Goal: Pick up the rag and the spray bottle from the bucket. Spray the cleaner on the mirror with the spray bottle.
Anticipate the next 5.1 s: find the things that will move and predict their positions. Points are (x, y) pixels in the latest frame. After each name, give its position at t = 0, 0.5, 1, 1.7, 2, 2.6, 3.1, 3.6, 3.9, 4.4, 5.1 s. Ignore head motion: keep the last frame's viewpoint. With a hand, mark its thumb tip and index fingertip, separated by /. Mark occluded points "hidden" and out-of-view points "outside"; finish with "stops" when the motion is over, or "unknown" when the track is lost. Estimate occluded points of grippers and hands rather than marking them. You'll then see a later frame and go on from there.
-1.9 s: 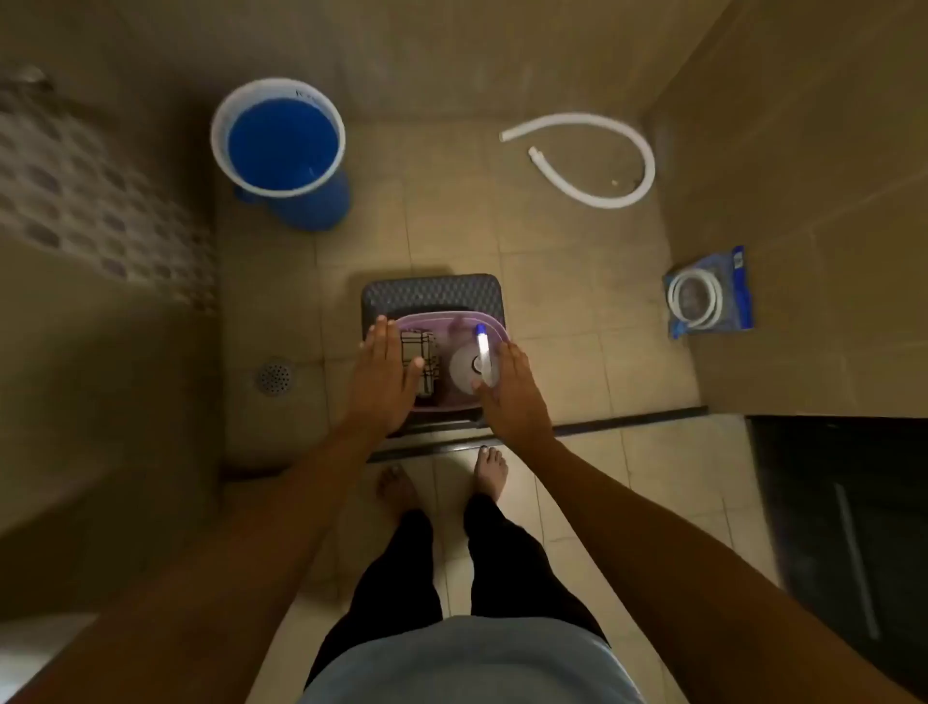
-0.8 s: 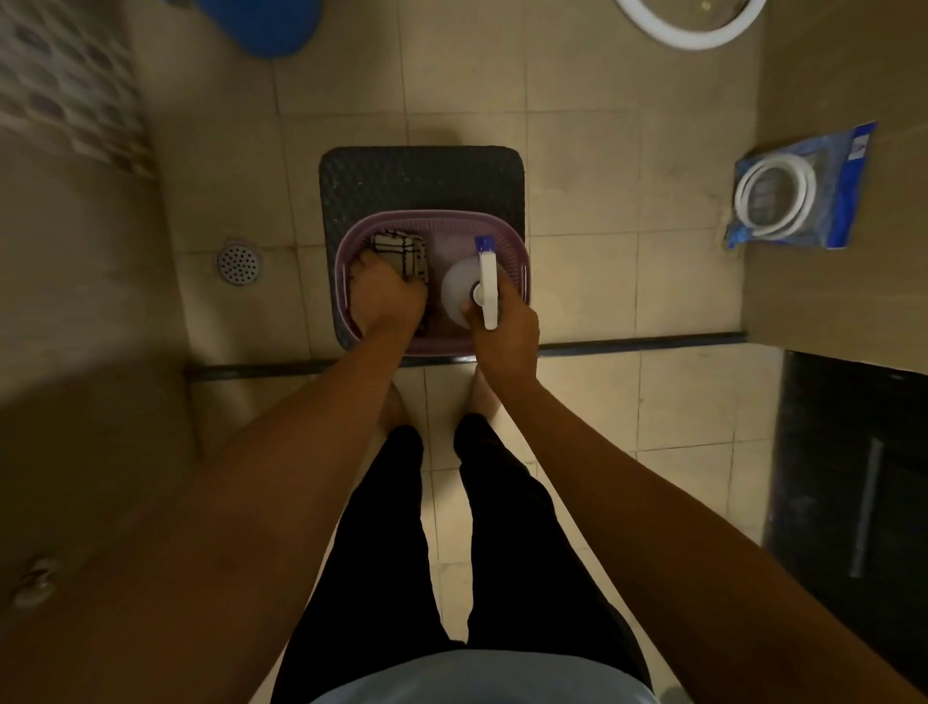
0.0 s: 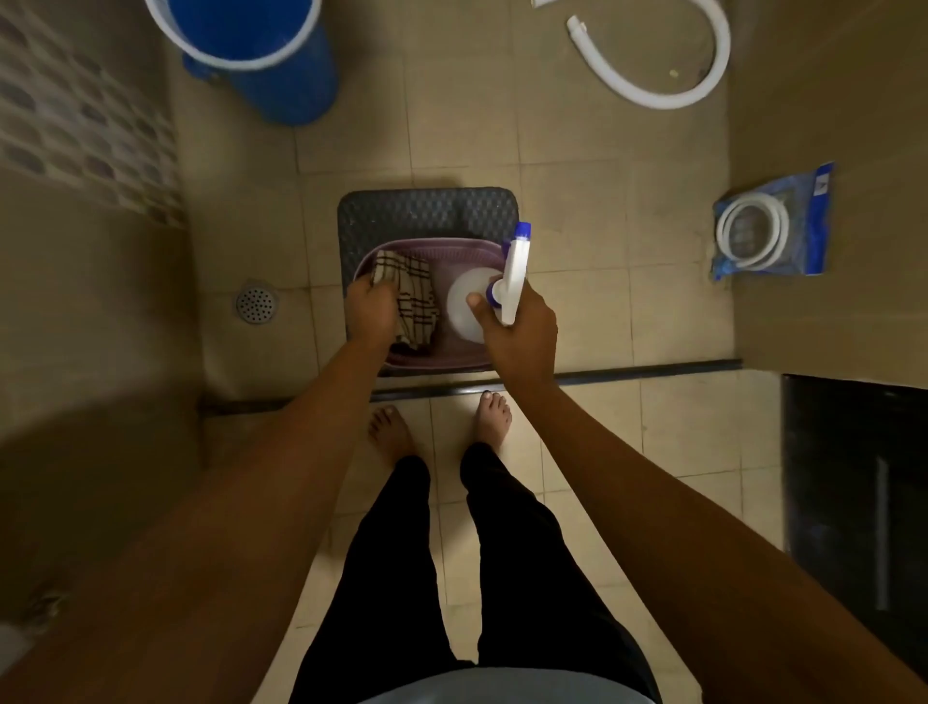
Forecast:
beige checkered rag: (409, 298) (393, 298) (315, 205) outside hidden hidden hidden hidden hidden hidden hidden
white spray bottle with blue nozzle: (489, 298) (505, 323) (513, 322) (327, 312) outside hidden hidden hidden hidden hidden hidden
left hand: (388, 293)/(404, 288) (370, 285)/(394, 279) (301, 199)/(325, 186) outside unknown
right hand: (472, 297)/(495, 288) (500, 291)/(517, 298) (501, 264)/(525, 253) (77, 127)/(135, 206) unknown

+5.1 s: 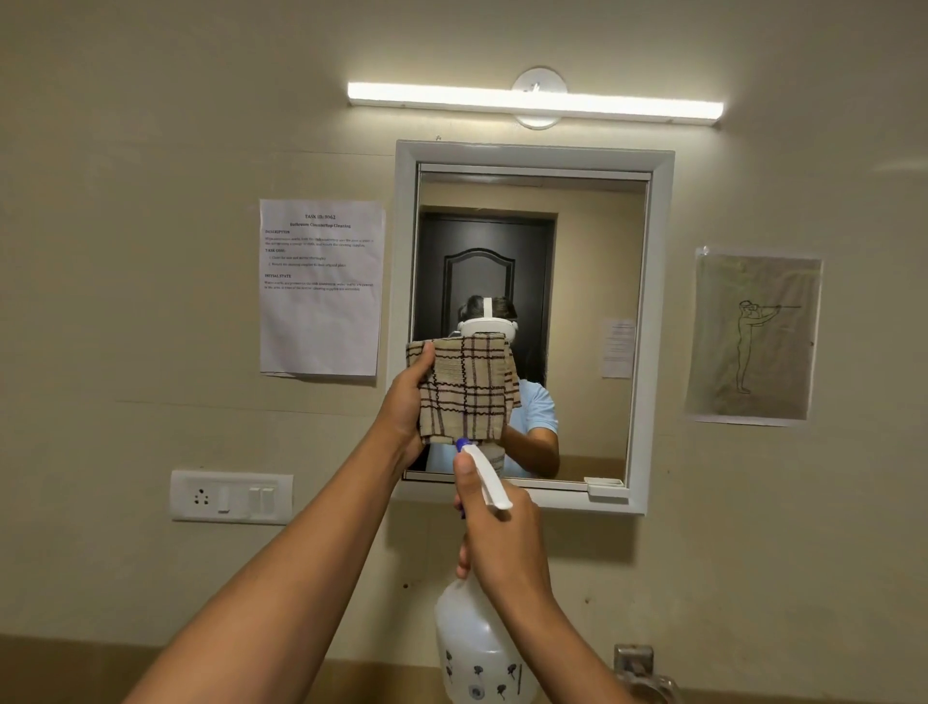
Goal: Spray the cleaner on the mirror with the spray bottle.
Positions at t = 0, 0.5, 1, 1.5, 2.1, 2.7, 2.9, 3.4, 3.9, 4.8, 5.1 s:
beige checkered rag: (465, 388) (458, 394) (449, 396) (393, 403) (356, 425) (413, 424) (413, 427) (366, 436) (349, 457) (351, 504) (311, 514)
white spray bottle with blue nozzle: (484, 607) (514, 588) (504, 590) (496, 462) (507, 380) (625, 389) (633, 409) (498, 441) (509, 492) (527, 580) (444, 609)
left hand: (431, 347)/(461, 356) (426, 352)/(456, 363) (416, 355)/(448, 366) (358, 363)/(391, 372) (327, 383)/(362, 393) (384, 381)/(415, 390) (388, 384)/(418, 394) (338, 395)/(370, 406) (323, 415)/(355, 423) (325, 456)/(359, 464) (283, 469)/(318, 475)
right hand: (467, 459)/(454, 504) (510, 439)/(490, 484) (497, 445)/(480, 488) (493, 326)/(476, 371) (515, 245)/(496, 301) (666, 258)/(639, 308) (674, 281)/(643, 336) (501, 312)/(485, 355) (514, 367)/(502, 405) (532, 444)/(516, 488) (437, 467)/(435, 524)

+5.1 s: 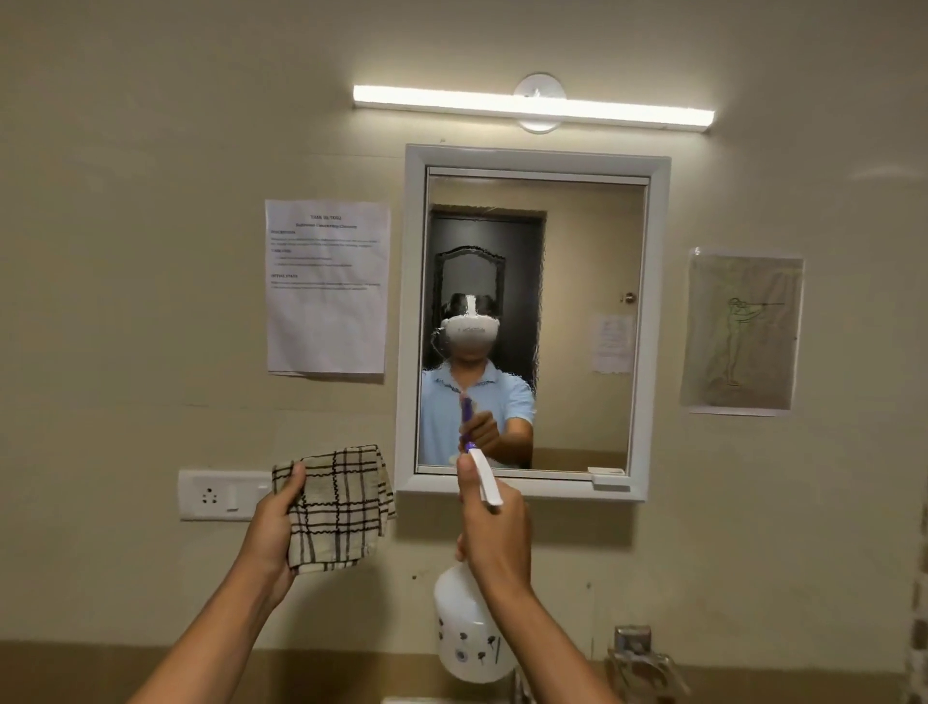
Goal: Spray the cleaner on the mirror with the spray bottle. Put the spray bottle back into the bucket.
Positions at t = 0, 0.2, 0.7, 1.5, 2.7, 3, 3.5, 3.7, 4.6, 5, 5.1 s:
beige checkered rag: (335, 507) (337, 510) (414, 513) (404, 536) outside outside outside outside outside outside outside
white spray bottle with blue nozzle: (474, 589) (500, 604) (632, 607) (557, 651) outside outside outside outside outside outside outside
left hand: (306, 463)/(340, 469) (309, 467)/(341, 472) (386, 470)/(415, 477) (380, 496)/(410, 503) outside outside outside outside outside outside outside
right hand: (464, 457)/(459, 512) (486, 471)/(479, 522) (644, 478)/(626, 520) (556, 526)/(550, 564) outside outside outside outside unknown

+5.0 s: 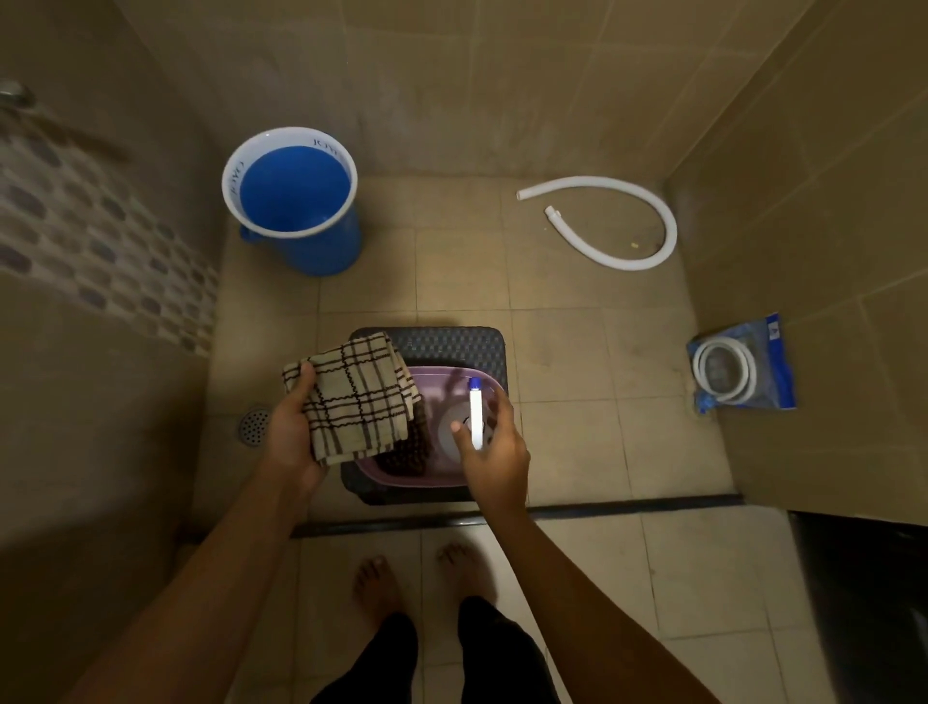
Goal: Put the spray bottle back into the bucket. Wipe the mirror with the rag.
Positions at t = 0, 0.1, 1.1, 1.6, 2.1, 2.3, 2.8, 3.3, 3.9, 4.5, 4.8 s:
beige checkered rag: (355, 398) (356, 401) (272, 374) outside hidden hidden hidden hidden hidden hidden hidden
left hand: (314, 366)/(355, 367) (313, 368)/(354, 368) (241, 353)/(268, 331) outside unknown
right hand: (459, 420)/(500, 391) (460, 417)/(499, 390) (445, 370)/(463, 307) (148, 366)/(204, 256) outside unknown

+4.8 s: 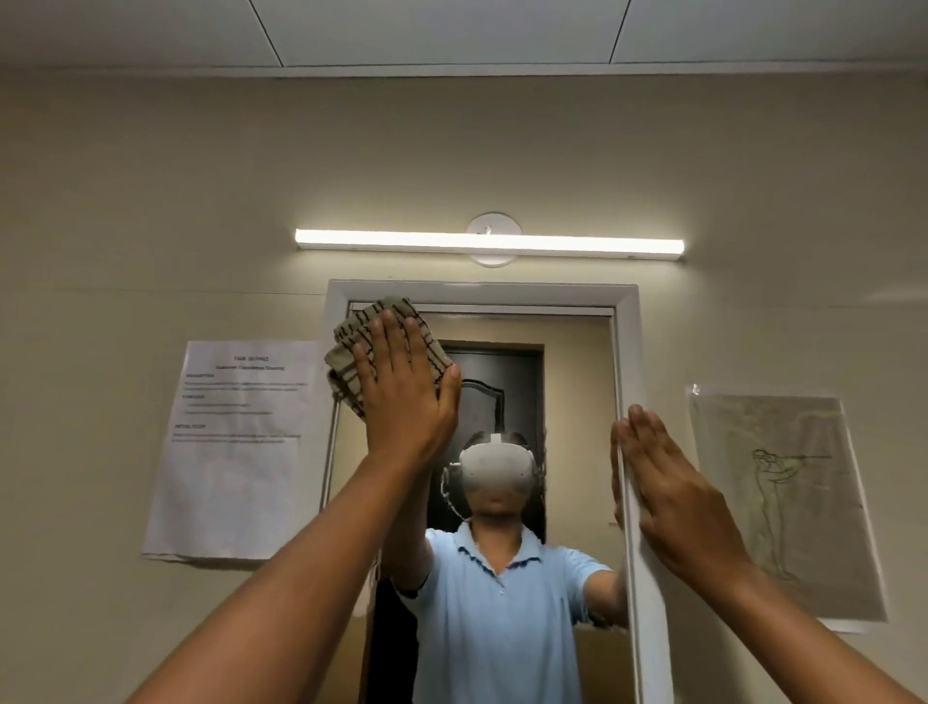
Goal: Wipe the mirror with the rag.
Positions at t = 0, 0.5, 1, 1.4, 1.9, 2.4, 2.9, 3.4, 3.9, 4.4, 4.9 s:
beige checkered rag: (386, 356) (529, 350) (566, 374) (499, 367) (385, 382) (401, 410) (555, 382) (554, 460) (392, 442) (406, 505) (553, 477)
left hand: (451, 367)/(403, 319) (586, 392)/(570, 327) (617, 427)/(609, 361) (542, 419)/(539, 354) (434, 419)/(422, 355) (452, 445)/(435, 383) (606, 426)/(596, 362) (588, 524)/(599, 456) (432, 488)/(429, 421) (458, 549)/(438, 479) (610, 527)/(598, 458)
right hand: (668, 492)/(626, 417) (666, 489)/(633, 410) (660, 487)/(634, 412) (649, 488)/(631, 415) (650, 489)/(628, 414) (649, 499)/(628, 422) (654, 515)/(636, 431) (653, 541)/(640, 457) (650, 535)/(639, 459) (672, 566)/(640, 475) (675, 574)/(648, 488)

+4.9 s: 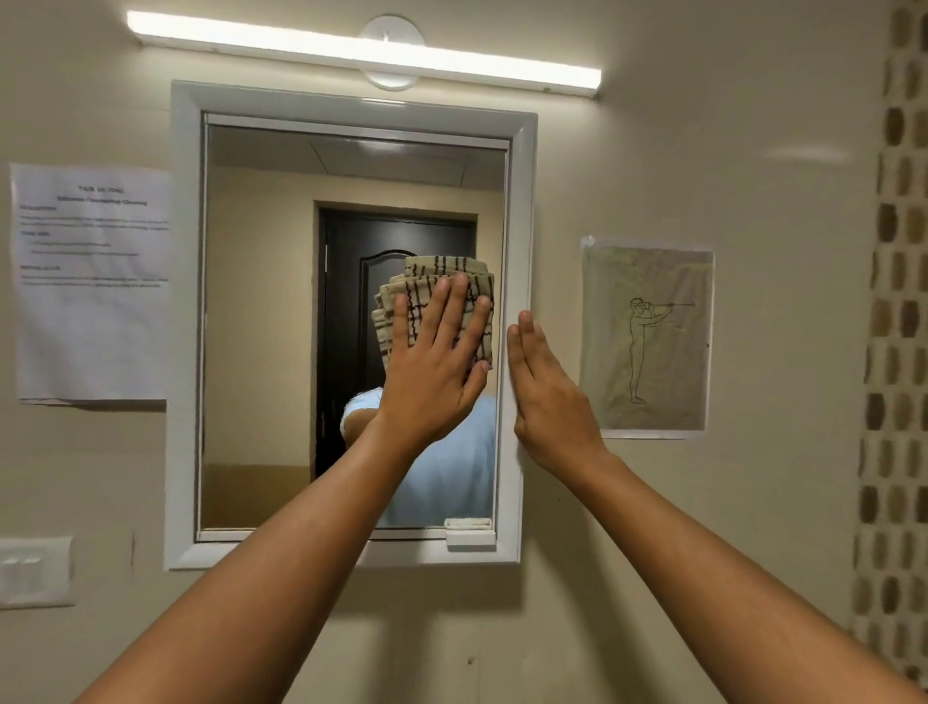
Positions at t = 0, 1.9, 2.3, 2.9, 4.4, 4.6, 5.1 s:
beige checkered rag: (434, 314) (234, 380) (304, 430) (450, 444) (369, 470) (315, 476) (233, 484)
left hand: (483, 358)/(477, 296) (286, 423)/(276, 361) (357, 472)/(342, 409) (486, 490)/(493, 434) (390, 518)/(413, 467) (336, 520)/(355, 467) (271, 531)/(275, 469)

